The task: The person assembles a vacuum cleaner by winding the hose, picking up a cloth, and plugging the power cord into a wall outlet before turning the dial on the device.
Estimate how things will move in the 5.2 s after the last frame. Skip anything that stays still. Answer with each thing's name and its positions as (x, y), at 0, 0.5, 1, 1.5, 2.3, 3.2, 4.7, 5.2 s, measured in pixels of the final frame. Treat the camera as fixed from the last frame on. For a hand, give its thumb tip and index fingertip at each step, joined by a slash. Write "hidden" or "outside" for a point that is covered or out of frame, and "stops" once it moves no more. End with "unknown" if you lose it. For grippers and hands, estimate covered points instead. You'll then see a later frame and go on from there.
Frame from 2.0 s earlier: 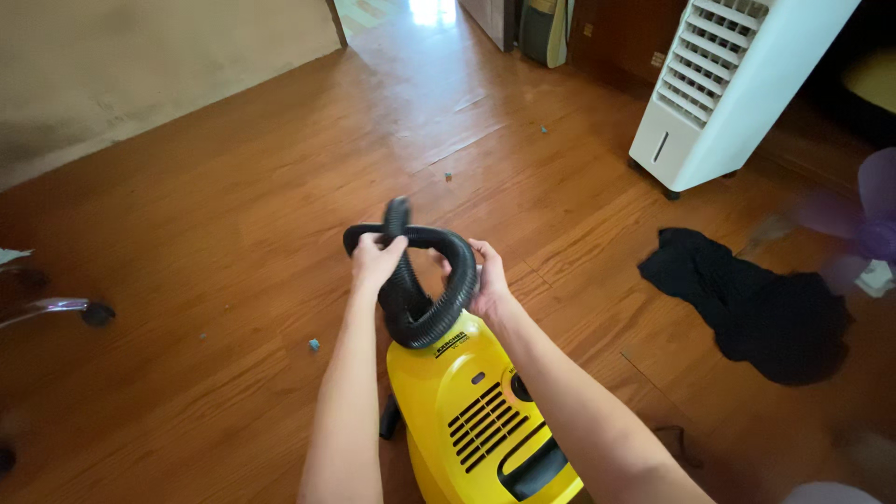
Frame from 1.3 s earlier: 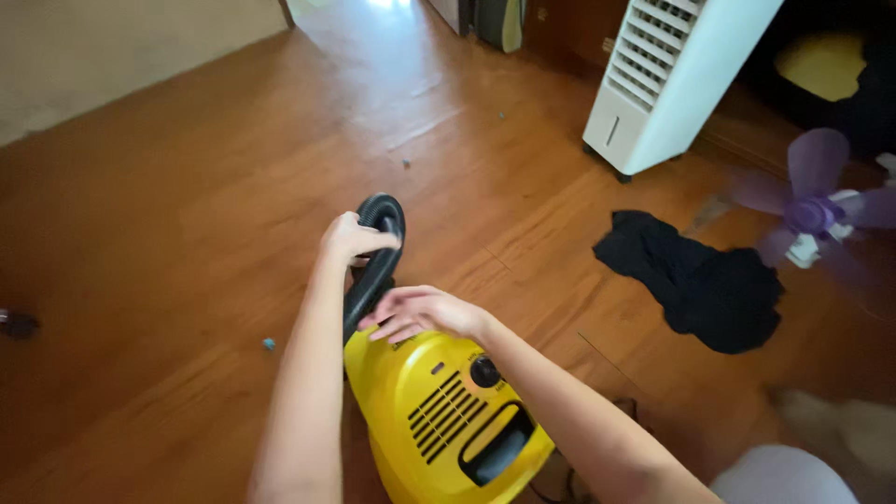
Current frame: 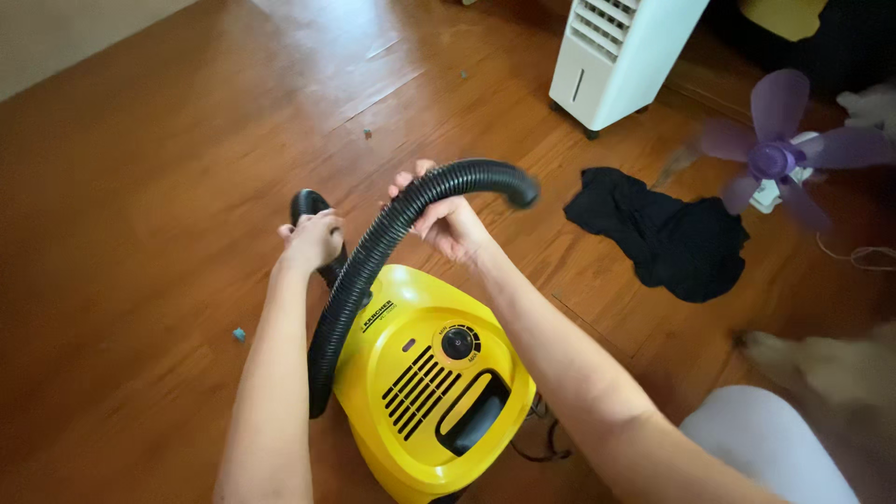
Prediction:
yellow canister vacuum cleaner: (427, 382) (427, 382) (427, 382) (429, 381) (457, 312) (423, 252) stops
black ribbed vacuum hose: (375, 245) (249, 243) (496, 242) stops
black cloth: (661, 234) (661, 234) (661, 234) (661, 234) (661, 234) (676, 234) (597, 200) (572, 196)
left hand: (343, 245)/(341, 230) (302, 243)/(283, 228) (383, 290)/(347, 267) (363, 294)/(312, 264) (405, 231)/(360, 205) (642, 231)/(646, 228) (549, 179)/(543, 177) (533, 186)/(522, 180)
right hand: (424, 227)/(423, 172) (420, 201)/(403, 208) (406, 302)/(412, 275) (419, 334)/(422, 294) (471, 262)/(459, 221) (669, 302)/(669, 295) (687, 257)/(681, 252) (698, 271)/(685, 264)

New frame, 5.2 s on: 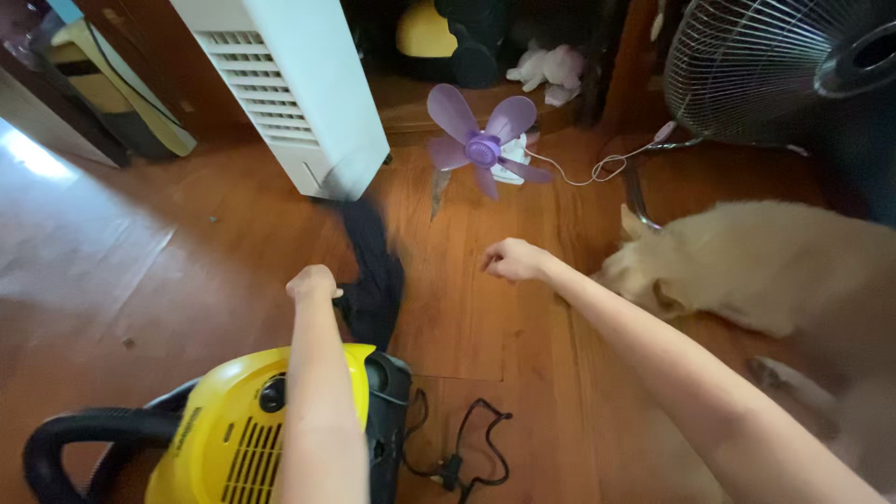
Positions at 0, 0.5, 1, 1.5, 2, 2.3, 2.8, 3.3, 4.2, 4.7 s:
yellow canister vacuum cleaner: (269, 434) (269, 434) (269, 434) (269, 434) (309, 437) (294, 441) (305, 381) (313, 349) (299, 341) (318, 335)
black cloth: (372, 277) (383, 307) (543, 236) (571, 224) stops
black power plug with cord: (449, 470) (449, 470) (449, 470) (449, 470) (449, 470) (449, 470) (449, 470) (449, 470) (413, 293) (414, 252)
left hand: (338, 290)/(325, 292) (400, 273)/(392, 271) (522, 215)/(525, 204) (429, 294)/(424, 281) (343, 338)/(327, 316) (334, 352)/(325, 323) (342, 285)/(337, 278) (340, 260)/(333, 252) (378, 285)/(342, 266) (410, 296)/(367, 251)
right hand: (493, 270)/(484, 270) (481, 304)/(483, 263) (553, 227)/(567, 200) (469, 293)/(462, 289) (357, 352)/(360, 320) (343, 344)/(337, 316) (358, 281)/(367, 266) (441, 364)/(448, 362) (415, 291)/(407, 276) (410, 249)/(411, 242)

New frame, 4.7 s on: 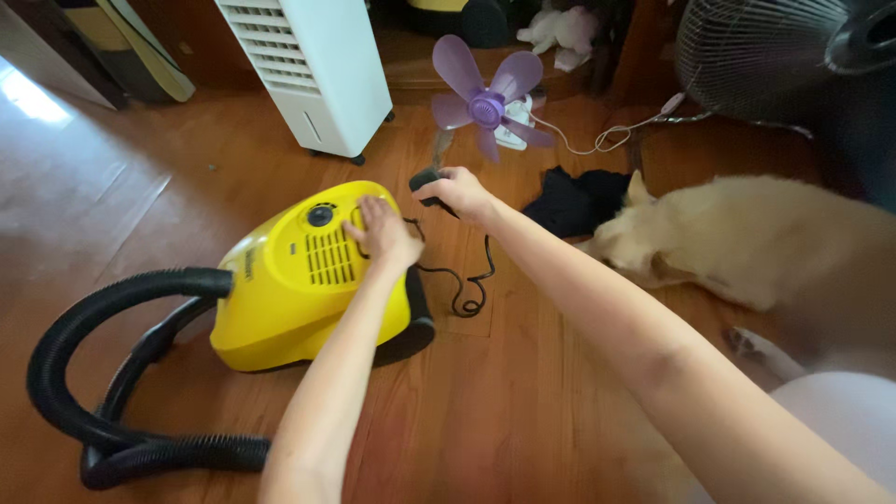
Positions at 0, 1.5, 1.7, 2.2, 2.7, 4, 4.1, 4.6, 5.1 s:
yellow canister vacuum cleaner: (319, 277) outside outside outside hidden hidden hidden hidden hidden
black power plug with cord: (427, 186) outside outside hidden outside outside outside outside outside
left hand: (414, 245)/(373, 196) outside outside outside outside outside outside outside outside
right hand: (418, 194)/(419, 189) outside outside outside outside outside outside outside outside

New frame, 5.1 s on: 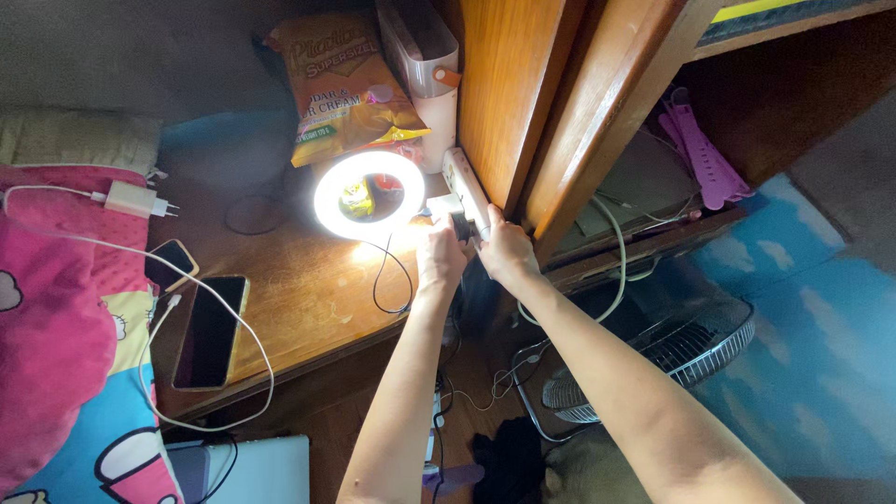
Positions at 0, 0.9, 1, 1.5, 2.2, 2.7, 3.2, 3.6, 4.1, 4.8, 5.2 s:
left hand: (465, 243)/(450, 223) (443, 262)/(451, 228) (443, 264)/(452, 230) (443, 260)/(455, 234) (456, 250)/(459, 226) (458, 250)/(459, 225) (452, 264)/(454, 237) (454, 308)/(456, 286) outside/(493, 499) outside outside
right hand: (483, 241)/(497, 205) (458, 247)/(496, 203) (458, 244)/(498, 198) (462, 241)/(495, 202) (460, 228)/(489, 210) (461, 228)/(488, 202) (475, 264)/(503, 206) (520, 310)/(523, 253) outside/(633, 456) outside outside

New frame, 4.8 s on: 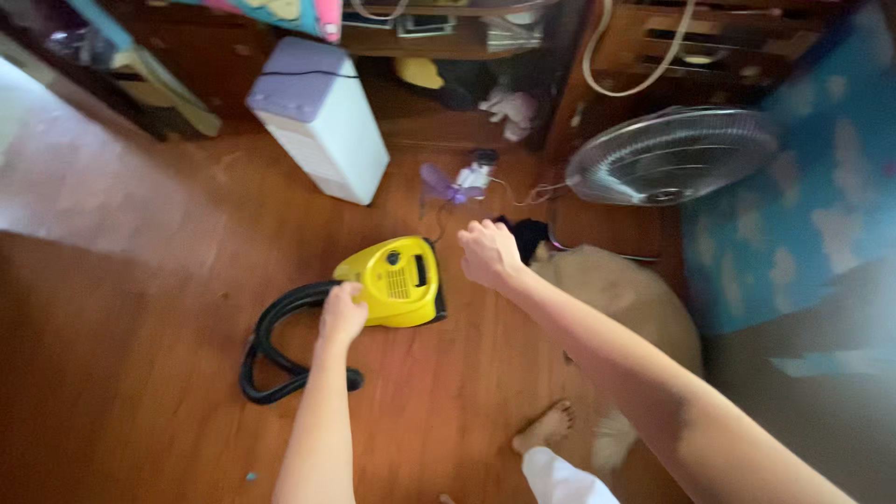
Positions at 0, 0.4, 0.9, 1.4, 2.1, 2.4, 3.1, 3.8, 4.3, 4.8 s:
round black vacuum dial: (393, 258) (393, 258) (393, 258) (393, 258) (395, 286) (394, 287) (393, 289) (393, 285) stops
left hand: (360, 302)/(357, 287) (339, 363)/(335, 348) (379, 329)/(377, 324) (385, 275)/(385, 267) (390, 283)/(391, 275) (390, 278)/(392, 275) (386, 279)/(391, 280) (393, 276)/(381, 283) stops
right hand: (468, 256)/(469, 245) (424, 316)/(420, 303) (434, 299)/(432, 291) (413, 289)/(410, 277) (408, 291)/(409, 288) stops

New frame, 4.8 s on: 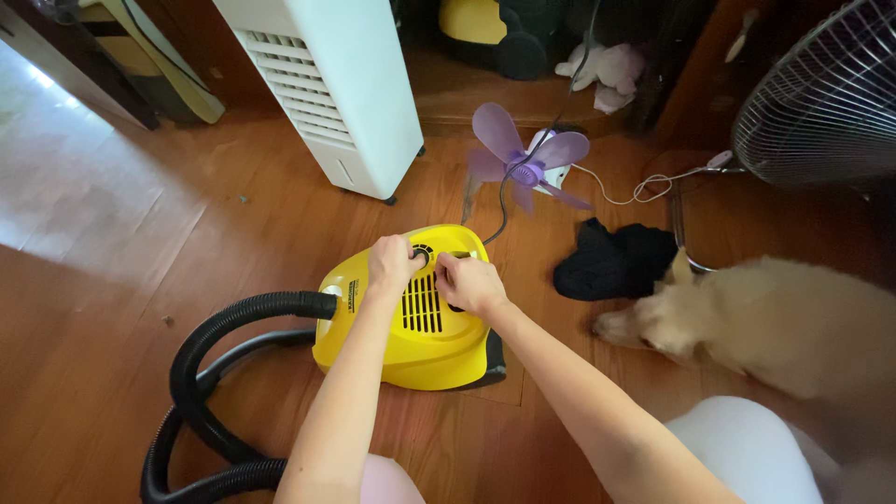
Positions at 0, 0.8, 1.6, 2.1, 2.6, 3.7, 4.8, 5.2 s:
black ribbed vacuum hose: (190, 399) (190, 399) (190, 399) (190, 399) (190, 399) (190, 399) (197, 465) (323, 461)
left hand: (419, 258)/(404, 268) (378, 266)/(375, 277) (415, 256)/(403, 255) (418, 250)/(406, 259) (416, 252)/(401, 258) (339, 341)/(326, 322) (287, 467)/(289, 444) (404, 392)/(401, 379)
right hand: (442, 279)/(443, 273) (437, 275)/(443, 271) (436, 272)/(442, 268) (435, 274)/(442, 270) (433, 277)/(440, 273) (434, 277)/(441, 273) (350, 413)/(372, 416) (384, 391)/(386, 411)

